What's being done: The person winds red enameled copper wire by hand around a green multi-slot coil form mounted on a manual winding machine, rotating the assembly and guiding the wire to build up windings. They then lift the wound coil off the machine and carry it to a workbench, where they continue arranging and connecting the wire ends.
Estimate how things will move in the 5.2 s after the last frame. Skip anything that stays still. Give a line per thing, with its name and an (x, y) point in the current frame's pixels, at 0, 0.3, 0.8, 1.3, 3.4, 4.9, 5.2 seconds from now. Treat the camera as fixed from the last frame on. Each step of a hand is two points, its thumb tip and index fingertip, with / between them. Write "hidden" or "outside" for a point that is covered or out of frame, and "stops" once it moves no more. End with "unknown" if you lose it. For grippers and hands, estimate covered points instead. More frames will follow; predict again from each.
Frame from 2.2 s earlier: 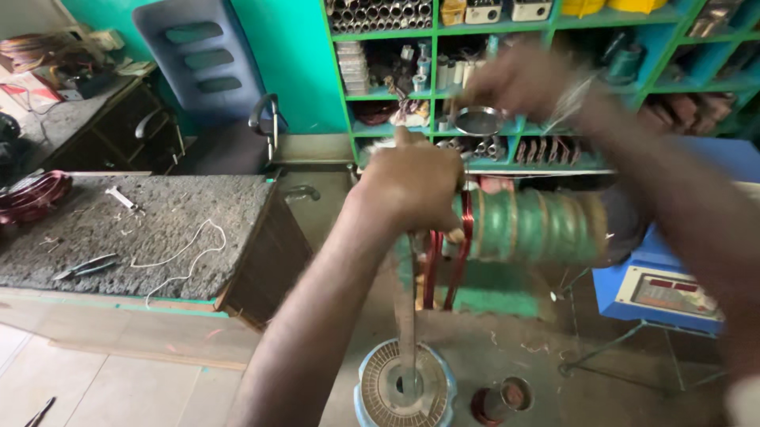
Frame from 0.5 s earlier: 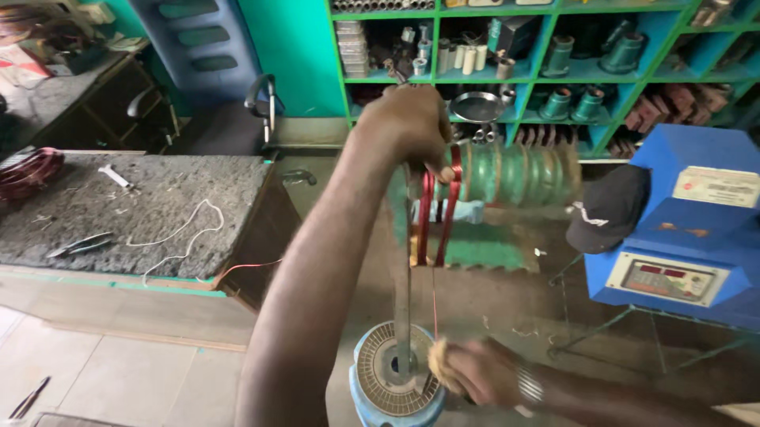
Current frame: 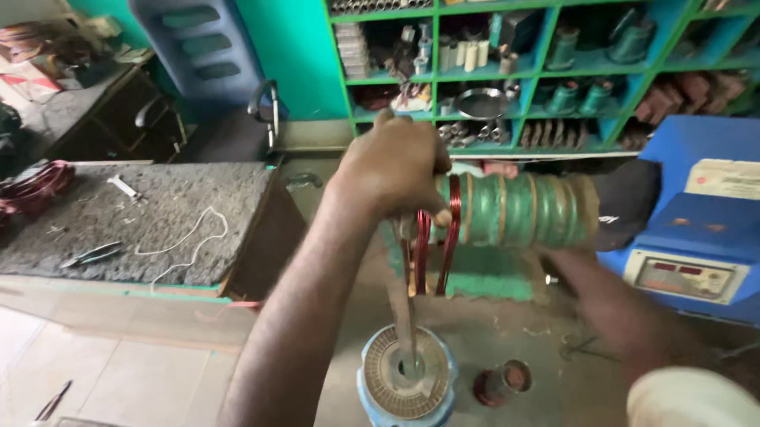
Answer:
green stepped coil form on metal stand: (489, 228) (478, 200) (484, 223) (508, 243) (478, 231) (483, 214) (481, 214)
red enameled copper wire coil: (451, 235) (444, 209) (449, 230) (468, 243) hidden (446, 257) (446, 245)
small tan rag: (440, 350) (435, 340) (426, 325) (456, 130) hidden (447, 354) (486, 67)
left hand: (435, 218)/(438, 169) (434, 185)/(434, 145) (438, 207)/(437, 170) (455, 230)/(461, 182) (412, 205)/(417, 178) (442, 195)/(440, 165) (441, 196)/(440, 158)
right hand: (448, 229)/(433, 218) (550, 390)/(539, 380) (448, 322)/(447, 323) (469, 135)/(469, 133) (441, 208)/(435, 198) (470, 356)/(452, 350) (523, 125)/(517, 120)

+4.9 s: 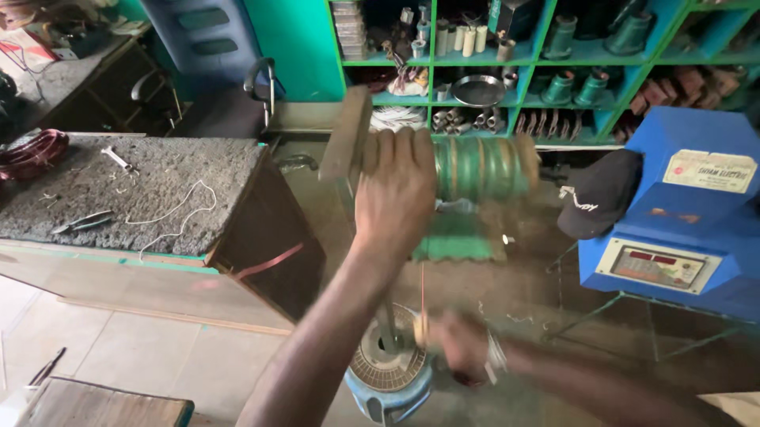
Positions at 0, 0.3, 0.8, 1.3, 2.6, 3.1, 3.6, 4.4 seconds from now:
green stepped coil form on metal stand: (457, 192) (456, 192) (442, 172) (457, 187) (458, 205) (446, 180) (476, 225) (461, 207)
red enameled copper wire coil: (427, 237) (426, 224) (422, 191) (426, 210) (426, 220) (421, 198) (445, 233) (433, 214)
small tan rag: (423, 330) (465, 46) (469, 333) hidden hidden (422, 348) hidden hidden
left hand: (418, 172)/(418, 142) (418, 174)/(417, 135) (410, 152)/(410, 118) (421, 170)/(440, 132) (422, 192)/(435, 148) (416, 158)/(422, 127) (436, 212)/(456, 168) (425, 188)/(445, 149)
right hand: (445, 332)/(428, 326) (499, 106)/(493, 100) (499, 283)/(490, 272) (468, 178)/(465, 170) (470, 169)/(466, 163) (434, 349)/(433, 344) (446, 206)/(451, 195) (477, 181)/(470, 166)

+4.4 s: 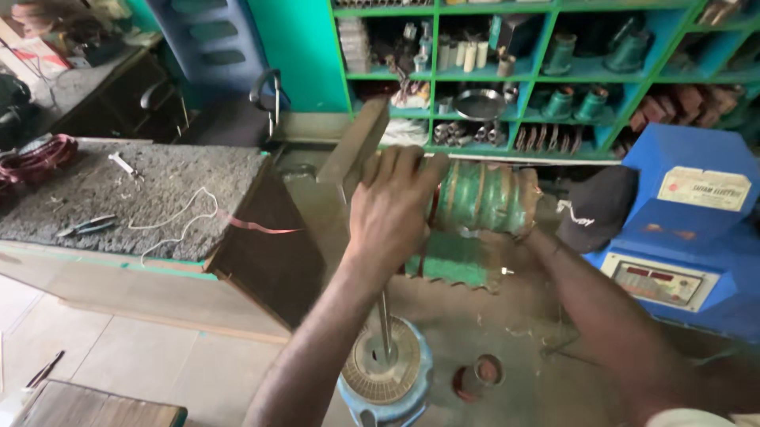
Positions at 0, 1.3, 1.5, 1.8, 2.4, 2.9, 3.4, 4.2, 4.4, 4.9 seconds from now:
green stepped coil form on metal stand: (454, 219) (416, 221) (410, 219) (414, 197) (461, 235) (445, 183) (468, 227) (430, 211) (431, 216) (425, 210)
red enameled copper wire coil: (430, 225) (386, 226) (380, 226) (391, 209) (440, 253) (423, 202) (443, 238) (406, 215) (402, 218) (397, 212)
small tan rag: hidden hidden hidden (403, 311) (429, 111) (439, 356) (469, 302) (507, 231) (531, 228) (472, 271)
left hand: (419, 200)/(439, 162) (373, 221)/(388, 165) (368, 220)/(381, 167) (375, 179)/(378, 148) (431, 220)/(437, 175) (419, 157)/(422, 127) (433, 206)/(444, 164) (396, 200)/(410, 158) (395, 209)/(412, 160) (391, 197)/(402, 156)
right hand: (474, 194)/(467, 179) (416, 180)/(406, 174) (414, 192)/(406, 184) (398, 314)/(392, 300) (441, 117)/(420, 118) (471, 370)/(475, 368) (439, 172)/(430, 160) (523, 209)/(511, 198) (545, 212)/(536, 206) (477, 237)/(467, 239)

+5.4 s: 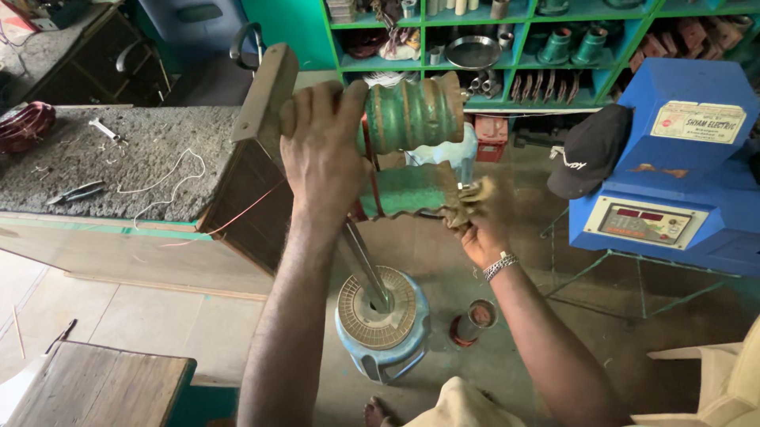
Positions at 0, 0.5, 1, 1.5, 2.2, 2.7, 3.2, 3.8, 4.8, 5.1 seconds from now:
green stepped coil form on metal stand: (392, 148) (380, 150) (396, 156) (403, 153) (401, 160) (413, 121) (437, 162) (420, 125) (456, 165) (427, 121)
red enameled copper wire coil: (372, 160) (362, 162) (381, 165) (387, 162) (378, 179) (392, 137) (424, 181) (400, 137) (441, 182) (413, 136)
small tan rag: (469, 204) (473, 214) hidden hidden hidden (422, 308) (402, 81) (453, 273) (429, 48) (421, 314)
left hand: (348, 142)/(358, 87) (336, 143)/(345, 92) (366, 153)/(370, 97) (381, 150)/(375, 97) (367, 143)/(374, 100) (382, 85)/(374, 74) (398, 156)/(392, 107) (391, 99)/(383, 75) (421, 147)/(418, 102) (397, 93)/(394, 75)
right hand: (458, 199)/(452, 192) (466, 193)/(466, 198) (403, 114)/(401, 111) (421, 130)/(420, 120) (400, 171)/(397, 167) (458, 299)/(438, 282) (412, 81)/(403, 79) (517, 248)/(484, 235) (444, 55)/(447, 51) (441, 306)/(442, 308)

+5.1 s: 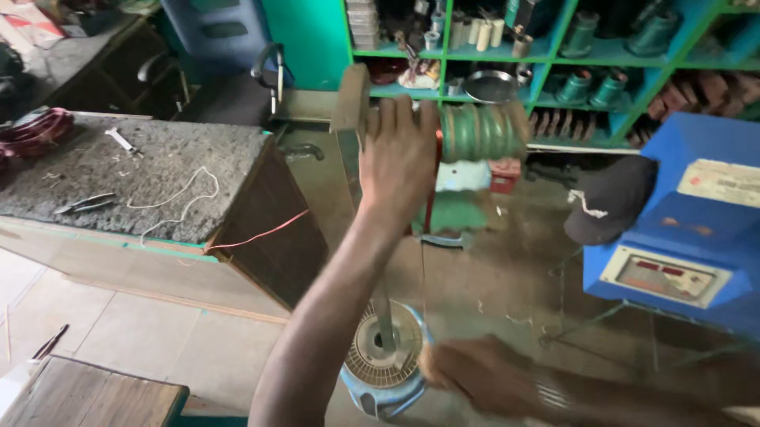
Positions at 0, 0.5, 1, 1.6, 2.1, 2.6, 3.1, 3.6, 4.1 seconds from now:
green stepped coil form on metal stand: (454, 166) (477, 214) (490, 227) (464, 208) (445, 167) (441, 161) (464, 199) (468, 211) (453, 181)
red enameled copper wire coil: (435, 176) (449, 219) (465, 225) (442, 206) (425, 177) (421, 174) (444, 207) (447, 217) (432, 184)
small tan rag: (432, 363) (456, 211) (482, 46) (443, 52) (436, 232) (431, 364) (436, 243) (442, 109) (478, 67)
left hand: (425, 136)/(423, 118) (438, 195)/(446, 156) (450, 202)/(457, 157) (427, 188)/(430, 135) (415, 144)/(415, 109) (408, 142)/(409, 114) (432, 183)/(431, 153) (425, 192)/(438, 140) (421, 169)/(420, 121)
right hand: (455, 357)/(455, 358) (440, 226)/(437, 222) (485, 86)/(484, 78) (476, 85)/(459, 82) (521, 261)/(511, 249) (458, 353)/(455, 345) (427, 252)/(430, 249) (452, 121)/(456, 115) (497, 117)/(500, 105)

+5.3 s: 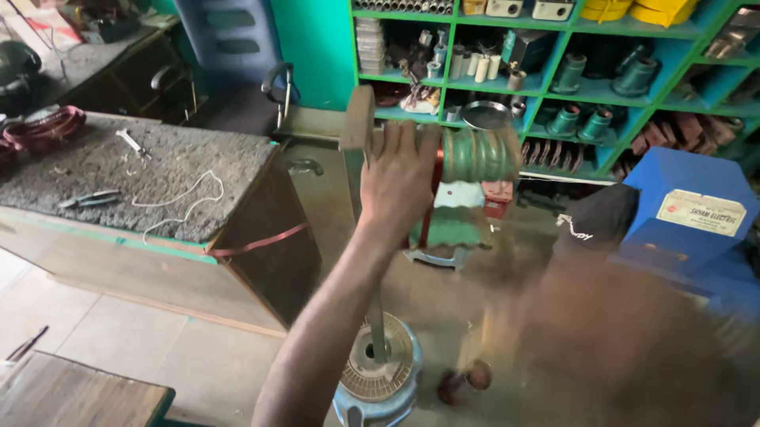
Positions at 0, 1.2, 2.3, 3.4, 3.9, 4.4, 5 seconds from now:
green stepped coil form on metal stand: (451, 185) (454, 216) (442, 173) (479, 226) (472, 205) (457, 180) (456, 183)
red enameled copper wire coil: (433, 190) (419, 224) (426, 185) (455, 233) (454, 207) (436, 189) (436, 193)
small tan rag: (477, 338) hidden (444, 354) hidden (492, 34) (453, 361) (427, 354)
left hand: (423, 165)/(432, 133) (421, 208)/(441, 155) (415, 149)/(423, 122) (447, 205)/(456, 167) (442, 180)/(450, 137) (429, 155)/(435, 129) (429, 160)/(435, 129)
right hand: (548, 273)/(533, 249) (453, 190)/(452, 181) (481, 362)/(479, 348) (449, 169)/(431, 156) (510, 87)/(515, 83) (478, 351)/(470, 349) (451, 368)/(449, 354)

